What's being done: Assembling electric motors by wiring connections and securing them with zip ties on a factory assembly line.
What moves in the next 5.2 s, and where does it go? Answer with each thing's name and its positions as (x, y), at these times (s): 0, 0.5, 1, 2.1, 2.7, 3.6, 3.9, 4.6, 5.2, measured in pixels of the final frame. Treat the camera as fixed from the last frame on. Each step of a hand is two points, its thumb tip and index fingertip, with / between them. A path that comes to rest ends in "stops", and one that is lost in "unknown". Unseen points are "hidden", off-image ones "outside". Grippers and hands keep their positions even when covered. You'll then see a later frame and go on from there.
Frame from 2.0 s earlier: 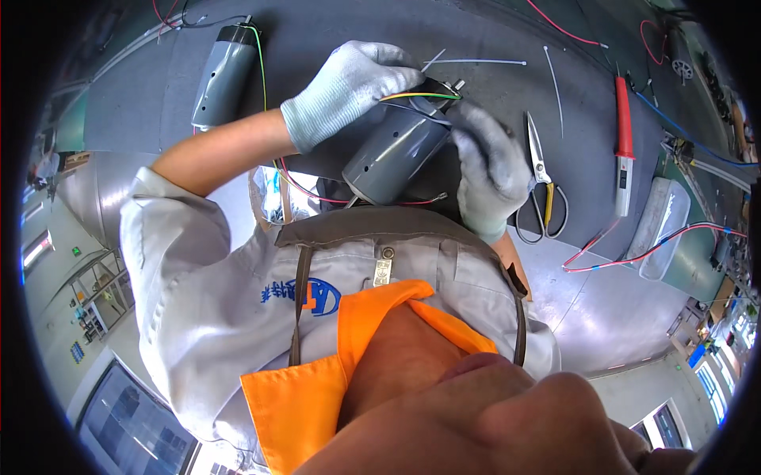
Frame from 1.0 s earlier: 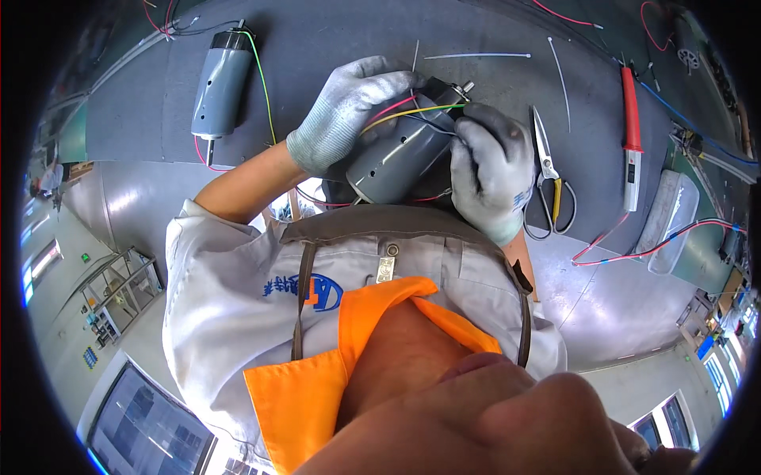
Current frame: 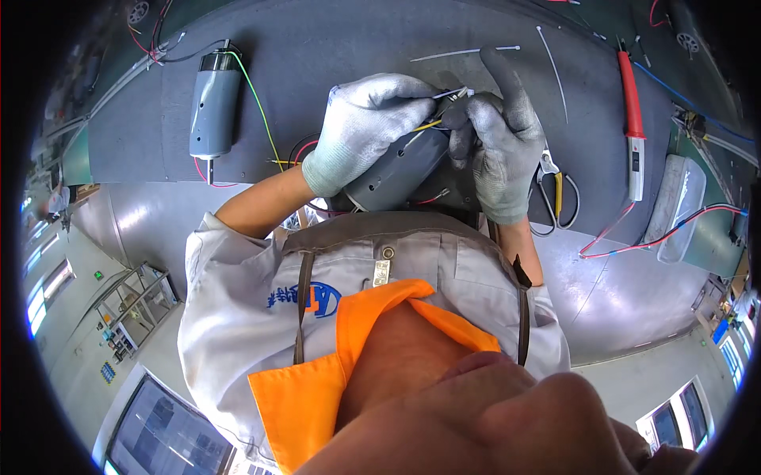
grey electric motor with wires: (398, 166) (399, 166) (403, 171) (415, 171) (384, 143) (365, 155) (367, 158) (356, 165) (370, 164)
white zip tie: (449, 94) (457, 91) (471, 93) (483, 96) hidden hidden (567, 61) (550, 62) (550, 62)
white zip tie: (464, 52) (464, 52) (464, 52) (464, 52) (464, 52) (460, 51) (470, 26) (375, 131) (394, 74)
left hand: (424, 106)/(427, 96) (431, 100)/(436, 92) (444, 103)/(451, 93) (440, 125)/(446, 113) (378, 98)/(382, 90) (337, 121)/(333, 103) (330, 107)/(310, 95) (349, 88)/(332, 124) (377, 96)/(379, 87)
right hand: (477, 99)/(481, 61) (477, 102)/(472, 62) (466, 101)/(462, 66) (513, 87)/(513, 85) (621, 95)/(610, 96) (509, 58)/(511, 42) (523, 55)/(520, 49) (413, 149)/(388, 137) (426, 89)/(419, 58)

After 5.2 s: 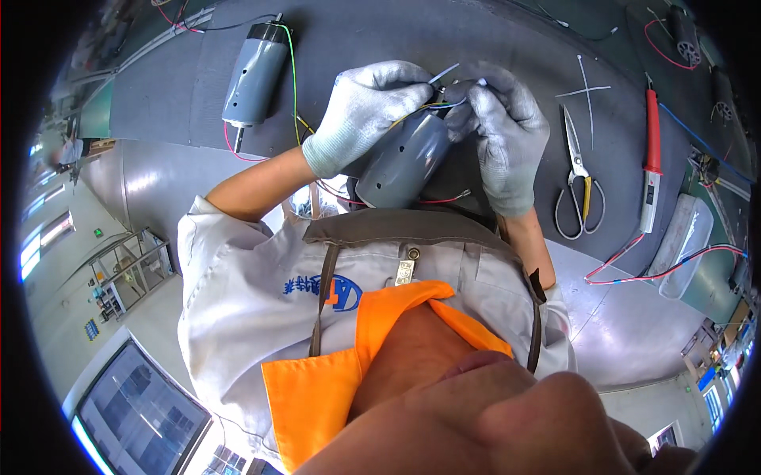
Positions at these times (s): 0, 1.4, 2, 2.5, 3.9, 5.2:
grey electric motor with wires: (407, 157) (468, 169) (466, 187) (446, 196) (386, 175) outside
yellow-handled scissors: (578, 173) (578, 173) (578, 173) (578, 173) (534, 162) (579, 149)
white zip tie: (445, 75) (489, 116) (508, 95) hidden (475, 58) hidden
left hand: (426, 93)/(426, 86) (466, 142)/(467, 121) (462, 133)/(458, 121) (431, 141)/(452, 121) (487, 61)/(459, 52) outside
right hand: (475, 94)/(472, 65) (506, 118)/(508, 114) (541, 85)/(530, 80) (474, 42)/(463, 54) (519, 188)/(542, 161) (534, 17)/(532, 11)

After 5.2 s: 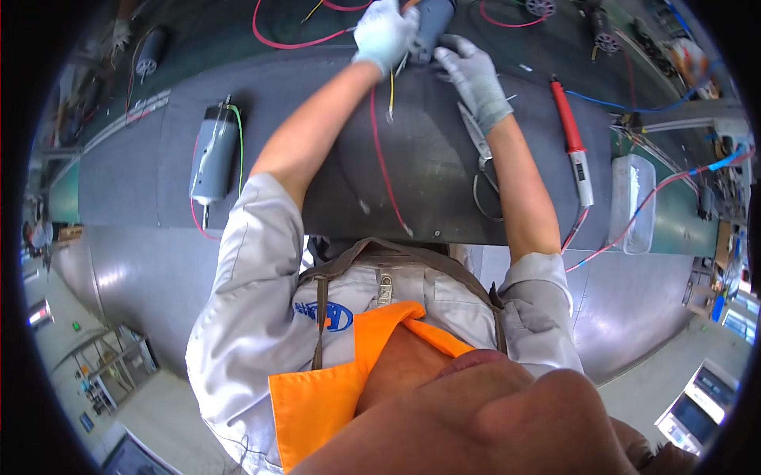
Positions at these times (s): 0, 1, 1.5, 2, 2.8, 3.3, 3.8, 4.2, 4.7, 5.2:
grey electric motor with wires: (430, 24) hidden hidden hidden hidden hidden outside stops
red and white test probe: (573, 140) (573, 140) (573, 140) (573, 140) (573, 140) (570, 134) (458, 52) (560, 111) (583, 137) (583, 137)
blue test cable with clip: (642, 110) (603, 207) (593, 188) (594, 173) (592, 182) (598, 162) (606, 148) (646, 136) (653, 136) (653, 136)
left hand: (407, 19)/(395, 5) (416, 103)/(429, 110) (427, 105)/(439, 112) (416, 101)/(439, 108) (421, 115)/(440, 123) (397, 104)/(419, 104) (378, 101)/(404, 99) (393, 104)/(416, 106) (299, 75)/(288, 71) (249, 1)/outside
right hand: (432, 60)/(431, 55) (445, 178)/(442, 157) (459, 154)/(457, 97) (455, 145)/(453, 99) (445, 151)/(450, 103) (571, 160)/(584, 138) (483, 74)/(476, 46) (549, 148)/(564, 110) (455, 128)/(453, 110) outside

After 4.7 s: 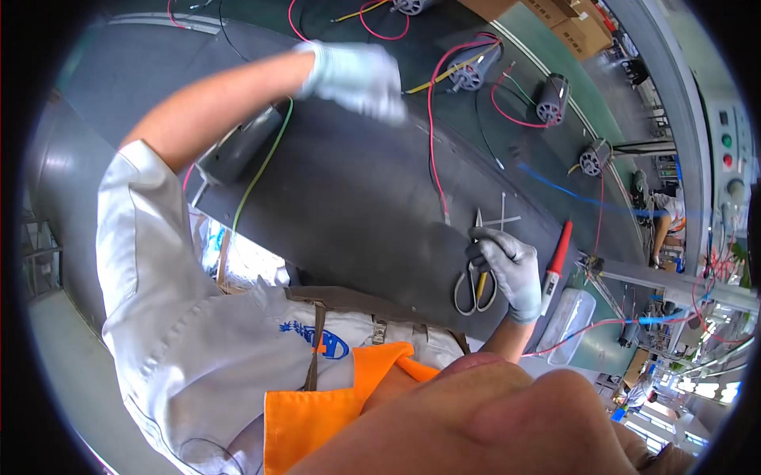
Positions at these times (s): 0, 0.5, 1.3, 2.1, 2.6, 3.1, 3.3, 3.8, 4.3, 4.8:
grey electric motor with wires: (410, 5) outside (384, 162) (377, 240) (420, 245) (418, 233) (407, 222) (407, 248) (425, 267) (430, 267)
grey electric motor with wires: outside outside (190, 107) (209, 101) stops
white zip tie: (502, 214) (502, 214) (502, 214) (502, 214) (502, 214) (502, 214) (501, 220) (498, 237) (493, 260) (435, 266)
left hand: (388, 117)/(374, 101) outside (264, 137)/(260, 84) (400, 221)/(404, 191) (443, 206)/(457, 197) (466, 214)/(413, 208) (435, 197)/(412, 186) (428, 222)/(415, 213) (452, 238)/(418, 237) (453, 230)/(417, 232)
right hand: (487, 238)/(489, 221) outside (411, 225)/(371, 200) (423, 178)/(433, 147) (491, 314)/(485, 294) (274, 300)/(271, 273) (481, 226)/(482, 210) (507, 190)/(505, 181) (529, 253)/(523, 232) (453, 308)/(456, 298)

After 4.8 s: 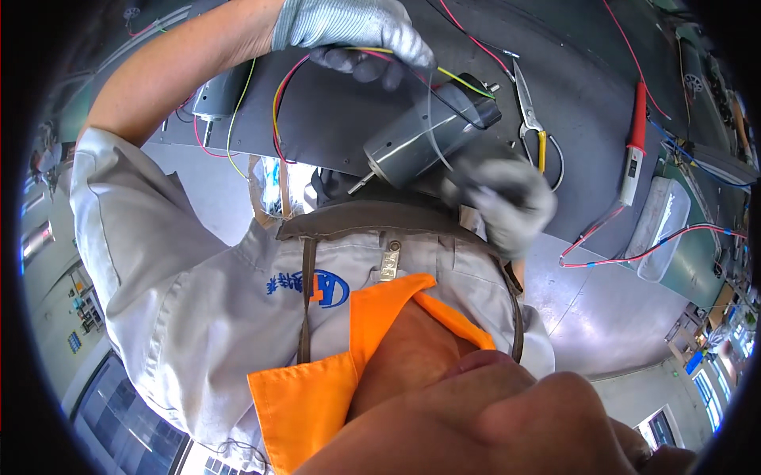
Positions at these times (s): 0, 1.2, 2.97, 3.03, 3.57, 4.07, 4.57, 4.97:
grey electric motor with wires: (430, 131) (422, 144) (430, 160) (427, 157) (426, 156) (427, 150) (427, 150) (436, 146)
yellow-handled scissors: (531, 126) (531, 126) (531, 126) (531, 126) (531, 126) (545, 208) (517, 175) (573, 185)
white zip tie: (432, 125) (495, 84) (515, 102) (503, 120) (526, 112) (512, 97) (511, 90) hidden
left hand: (436, 68)/(393, 85) (469, 90)/(467, 83) (486, 125)/(489, 116) (474, 121)/(482, 110) (459, 132)/(477, 105) (535, 78)/(521, 95) (528, 48)/(533, 80) (353, 142)/(371, 77)
right hand: (468, 183)/(468, 167) (511, 99)/(516, 62) (552, 88)/(530, 81) (541, 107)/(521, 103) (570, 127)/(586, 111) (533, 231)/(559, 209) (509, 193)/(528, 166) (508, 188)/(517, 175)

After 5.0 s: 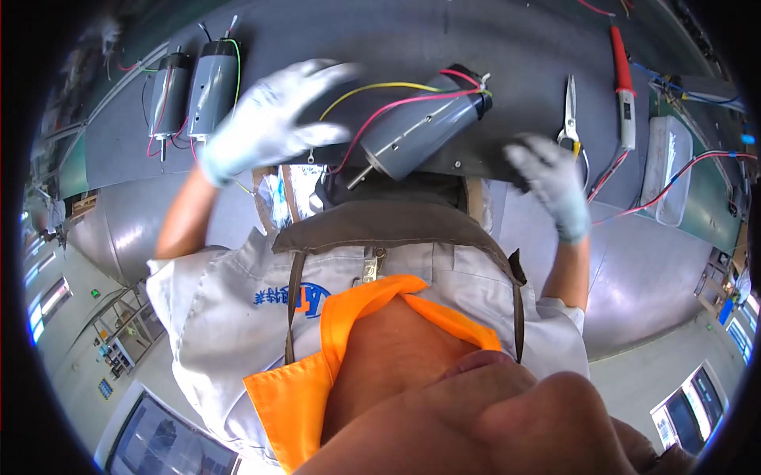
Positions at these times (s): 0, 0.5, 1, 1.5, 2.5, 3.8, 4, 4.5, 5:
grey electric motor with wires: (426, 122) outside outside stops
red and white test probe: (624, 85) (624, 85) (624, 85) (624, 85) (624, 85) (624, 85) (624, 85) (577, 32) outside
blue test cable with clip: (690, 95) (690, 95) (690, 95) (668, 106) (613, 143) (654, 154) (658, 143) (667, 123) (677, 73)
left hand: (344, 134)/(349, 71) outside (403, 29)/(417, 20) (389, 41)/(392, 23) (345, 68)/(332, 34) (474, 55)/(493, 54) (463, 51)/(486, 56) (438, 49)/(467, 46) (412, 32)/(438, 25)
right hand: (507, 153)/(514, 140) outside (667, 106)/(677, 104) (595, 94)/(579, 89) (459, 138)/(447, 126) (501, 87)/(509, 42) (505, 84)/(508, 41) (590, 58)/(597, 39) outside

